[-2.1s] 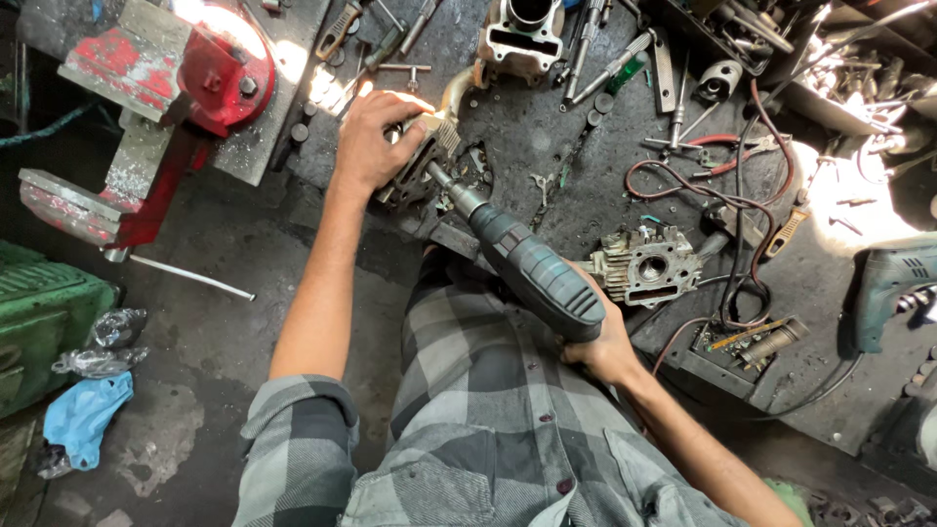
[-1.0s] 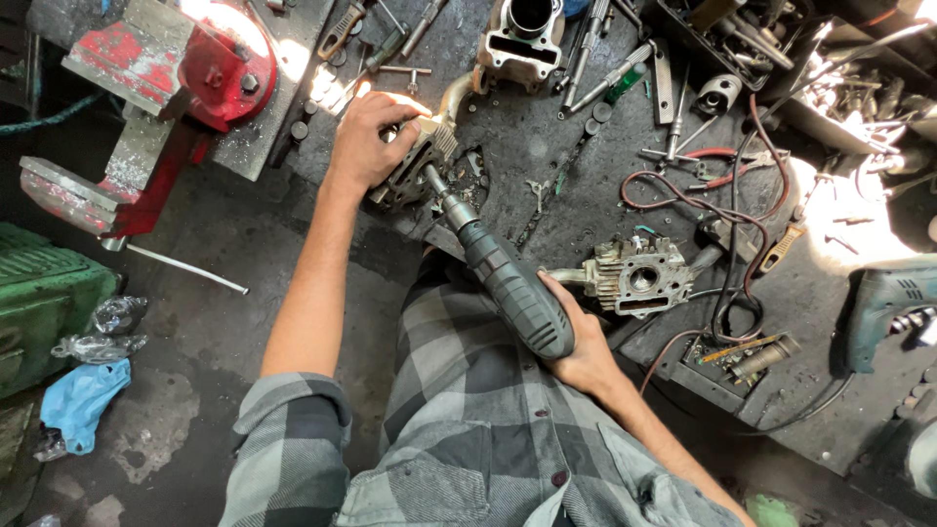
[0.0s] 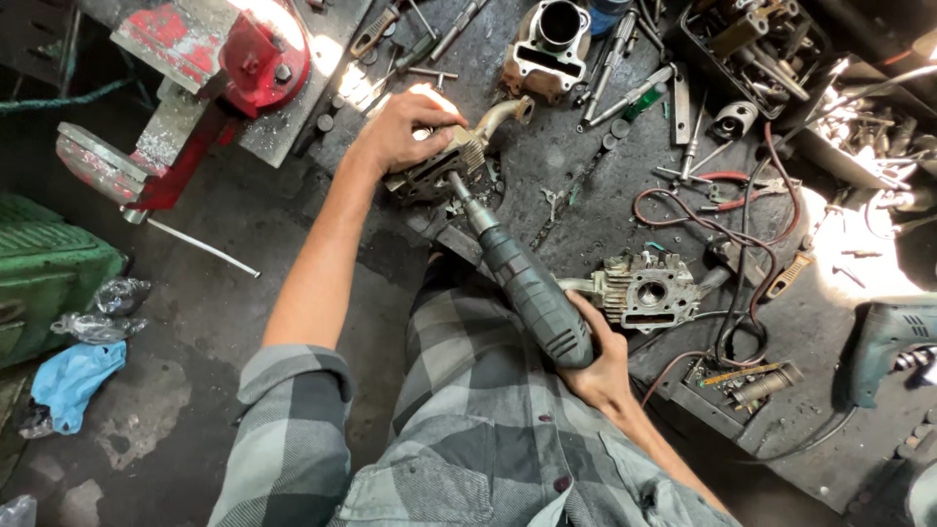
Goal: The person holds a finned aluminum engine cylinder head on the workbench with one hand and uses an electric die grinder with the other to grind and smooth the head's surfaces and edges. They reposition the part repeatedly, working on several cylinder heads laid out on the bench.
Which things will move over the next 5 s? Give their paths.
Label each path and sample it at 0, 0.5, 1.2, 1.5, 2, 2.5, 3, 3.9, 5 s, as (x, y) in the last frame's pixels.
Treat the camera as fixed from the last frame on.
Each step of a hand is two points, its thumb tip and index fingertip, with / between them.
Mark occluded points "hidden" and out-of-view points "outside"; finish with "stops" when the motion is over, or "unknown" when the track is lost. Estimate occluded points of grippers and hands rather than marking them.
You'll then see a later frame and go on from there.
dark gray corded electric drill with grinding bit: (536, 297) (566, 272) (567, 278) (570, 281) (527, 303) (562, 279) (511, 289) (668, 348) (458, 75)
left hand: (451, 137)/(461, 123) (446, 133)/(458, 124) (443, 128)/(457, 124) (445, 126)/(457, 119) (446, 126)/(458, 118) (442, 123)/(455, 114) (441, 118)/(454, 116) (484, 115)/(490, 111) (341, 85)/(342, 116)
right hand: (555, 352)/(572, 289) (599, 349)/(580, 322) (596, 354)/(569, 313) (592, 357)/(577, 328) (560, 369)/(554, 293) (582, 355)/(576, 313) (547, 360)/(544, 267) (667, 445)/(662, 414) (542, 55)/(475, 39)

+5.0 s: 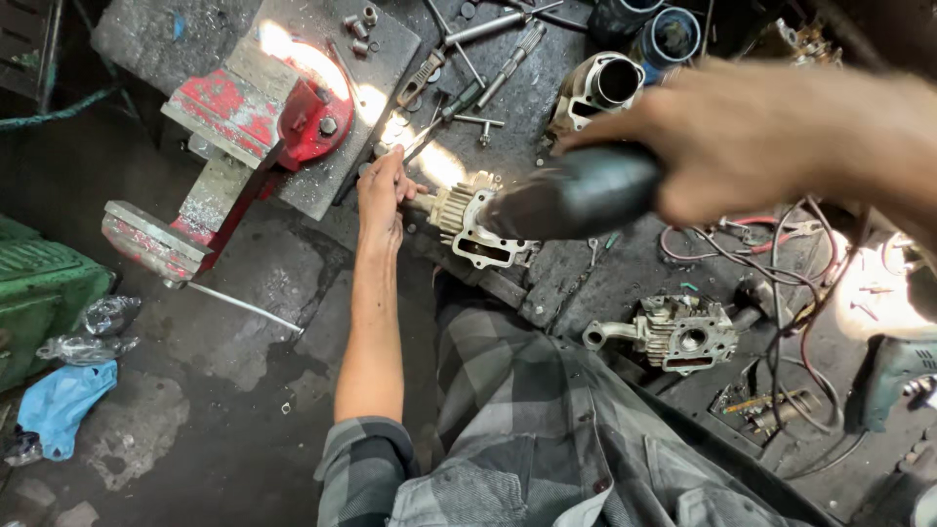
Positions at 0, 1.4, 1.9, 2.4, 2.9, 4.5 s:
dark gray corded electric drill with grinding bit: (578, 193) (703, 399) (607, 429) (534, 446) (584, 427) (564, 413)
finned aluminum cylinder head with intake pipe: (485, 227) (516, 248) (510, 238) (512, 234) (508, 233) (509, 212)
left hand: (399, 147)/(399, 179) (524, 187)/(469, 140) (550, 179)/(532, 139) (543, 162)/(525, 125) (556, 170)/(521, 151) (563, 151)/(524, 138)
right hand: (687, 197)/(591, 152) (711, 486)/(702, 452) (623, 504)/(633, 424) (529, 508)/(572, 445) (629, 509)/(616, 385) (550, 477)/(587, 421)

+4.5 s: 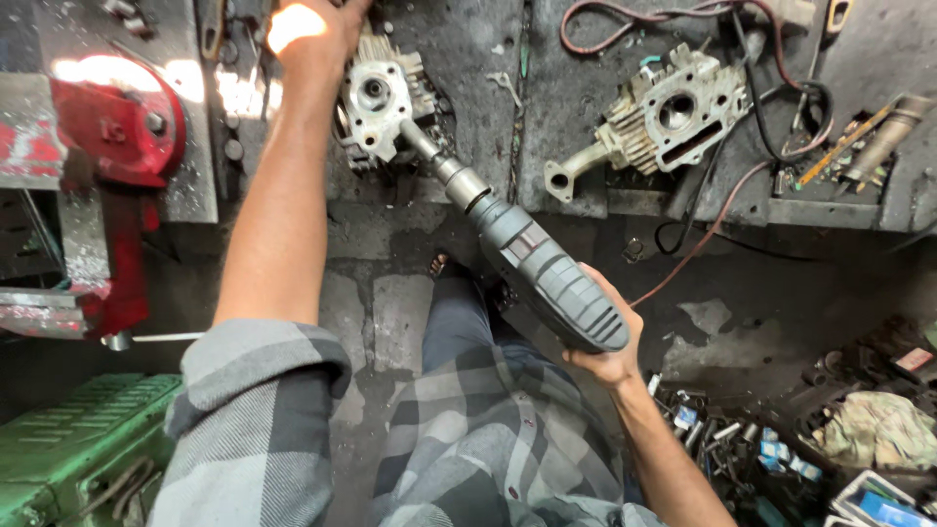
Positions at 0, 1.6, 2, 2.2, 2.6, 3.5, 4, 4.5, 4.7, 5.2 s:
dark gray corded electric drill with grinding bit: (553, 278) (509, 298) (507, 300) (505, 306) (528, 300) (547, 286) (532, 281) (512, 298) (496, 298) (465, 277)
right hand: (571, 354)/(585, 273) (526, 331)/(543, 282) (528, 355)/(540, 283) (534, 375)/(540, 282) (575, 369)/(557, 268) (563, 371)/(549, 322) (535, 361)/(528, 347) (522, 366)/(530, 336) (524, 363)/(533, 314) (574, 327)/(545, 252)

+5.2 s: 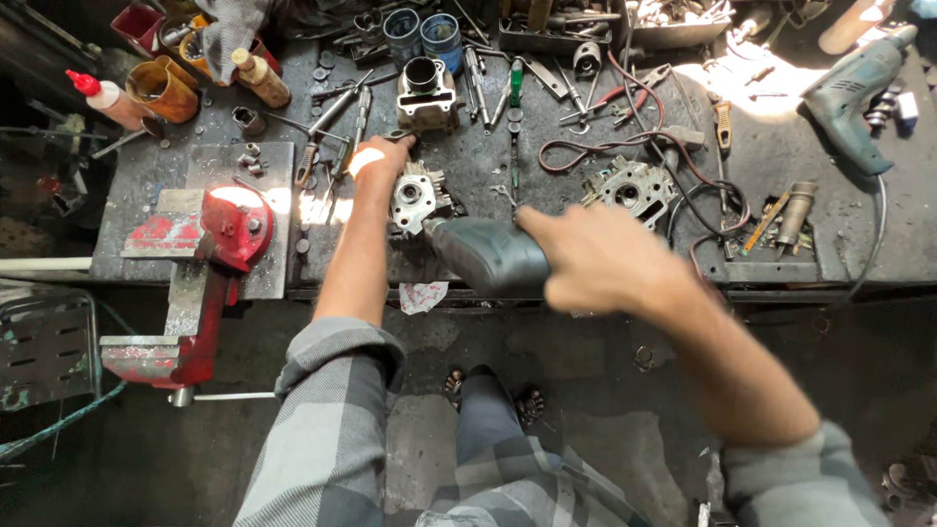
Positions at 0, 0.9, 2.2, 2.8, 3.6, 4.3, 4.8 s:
dark gray corded electric drill with grinding bit: (488, 255) (535, 292) (489, 342) (490, 327) (521, 186) (525, 308) (494, 337)
left hand: (417, 133)/(388, 148) (425, 134)/(390, 149) (423, 133)/(388, 152) (422, 132)/(388, 152) (424, 130)/(390, 152) (427, 129)/(393, 151) (439, 131)/(398, 150)
right hand: (563, 277)/(538, 236) (557, 358)/(546, 337) (497, 386)/(508, 338) (519, 386)/(515, 320) (603, 210)/(569, 191) (533, 370)/(529, 365) (505, 376)/(517, 322)

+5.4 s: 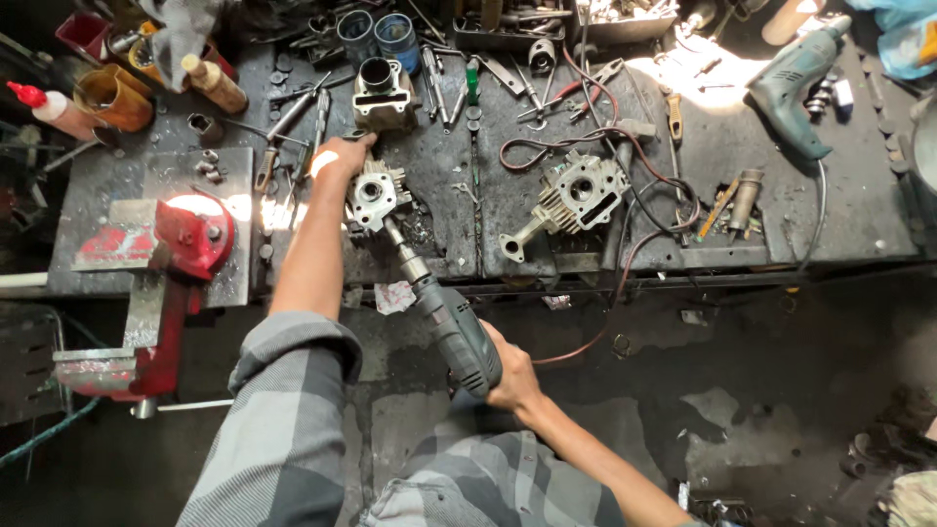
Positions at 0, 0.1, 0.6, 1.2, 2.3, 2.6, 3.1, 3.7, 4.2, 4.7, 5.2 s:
dark gray corded electric drill with grinding bit: (457, 337) (459, 326) (443, 263) (487, 234) (456, 319) (457, 326) (453, 328) (465, 263) (405, 154) (573, 325) (489, 262)
finned aluminum cylinder head with intake pipe: (376, 196) (376, 197) (374, 195) (374, 196) (378, 193) (377, 193) (377, 193) (378, 194) (368, 197) (376, 193) (403, 237)
left hand: (382, 127)/(348, 147) (380, 127)/(348, 148) (377, 127)/(345, 148) (377, 128)/(346, 151) (389, 129)/(359, 146) (389, 129)/(354, 139) (382, 130)/(352, 143) (379, 127)/(350, 140) (381, 126)/(356, 147) (381, 122)/(350, 136) (330, 242)/(331, 243)
right hand: (462, 372)/(479, 317) (469, 365)/(479, 310) (505, 293)/(480, 246) (550, 280)/(519, 233) (459, 371)/(467, 321) (463, 369)/(470, 318) (463, 362)/(467, 317) (502, 317)/(487, 263) (479, 174)/(471, 158) (602, 399)/(579, 360) (518, 320)/(515, 247)

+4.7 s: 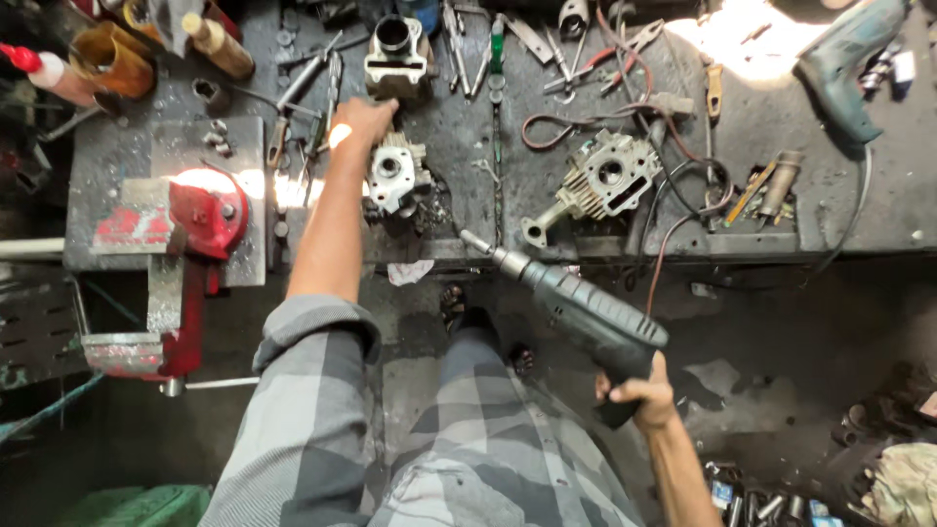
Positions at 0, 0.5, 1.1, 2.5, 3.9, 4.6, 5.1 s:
dark gray corded electric drill with grinding bit: (597, 321) (518, 261) (418, 228) (530, 254) (357, 75) (503, 254) (751, 318)
finned aluminum cylinder head with intake pipe: (395, 174) (424, 223) (397, 241) (368, 220) (337, 172) (368, 193) (346, 174)
left hand: (401, 98)/(368, 111) (350, 228)/(351, 228) (361, 267)/(355, 262) (306, 219)/(304, 213) (301, 156)/(303, 151) (312, 170)/(308, 153) (356, 207)/(335, 189)
right hand: (623, 397)/(601, 355) (545, 319)/(547, 248) (475, 276)/(434, 225) (562, 323)/(557, 246) (417, 46)/(372, 51) (540, 332)/(534, 245) (699, 408)/(712, 353)

